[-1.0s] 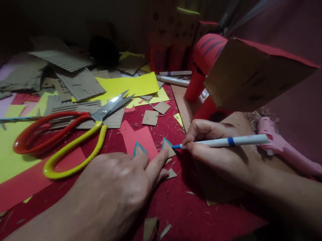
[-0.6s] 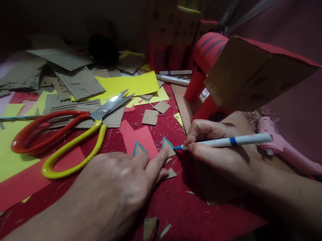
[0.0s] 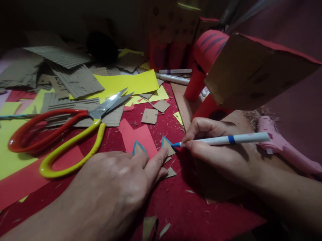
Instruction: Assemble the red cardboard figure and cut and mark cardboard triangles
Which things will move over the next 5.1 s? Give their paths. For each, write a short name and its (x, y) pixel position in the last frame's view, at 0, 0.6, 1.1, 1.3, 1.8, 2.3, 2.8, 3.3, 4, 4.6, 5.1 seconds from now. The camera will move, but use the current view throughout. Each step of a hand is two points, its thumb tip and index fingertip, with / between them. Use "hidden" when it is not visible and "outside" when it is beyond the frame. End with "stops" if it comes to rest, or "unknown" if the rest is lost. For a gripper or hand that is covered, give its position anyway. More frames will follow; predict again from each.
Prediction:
white marker with blue tip and band: (221, 140) (225, 141) (231, 135) (233, 134) (231, 136) (221, 136) (226, 132) (226, 143) (221, 160) (156, 110) (133, 100)
small white marker cap: hidden hidden hidden hidden hidden (112, 133) (138, 153) (144, 153) (156, 166) hidden hidden
left hand: (153, 173)/(171, 149) (147, 175)/(172, 148) (152, 173)/(170, 149) (155, 173)/(172, 151) (131, 146)/(129, 153) (124, 132)/(137, 117) (148, 157)/(147, 146) (150, 157)/(136, 169) (156, 172)/(156, 188) (122, 127)/(120, 137) (128, 116)/(121, 111)
right hand: (188, 149)/(192, 150) (189, 151)/(195, 153) (192, 146)/(199, 149) (191, 143)/(199, 144) (187, 145)/(196, 145) (183, 138)/(190, 134) (196, 131)/(198, 134) (202, 146)/(200, 145) (190, 167)/(191, 163) (175, 154)/(171, 138) (171, 155)/(160, 136)

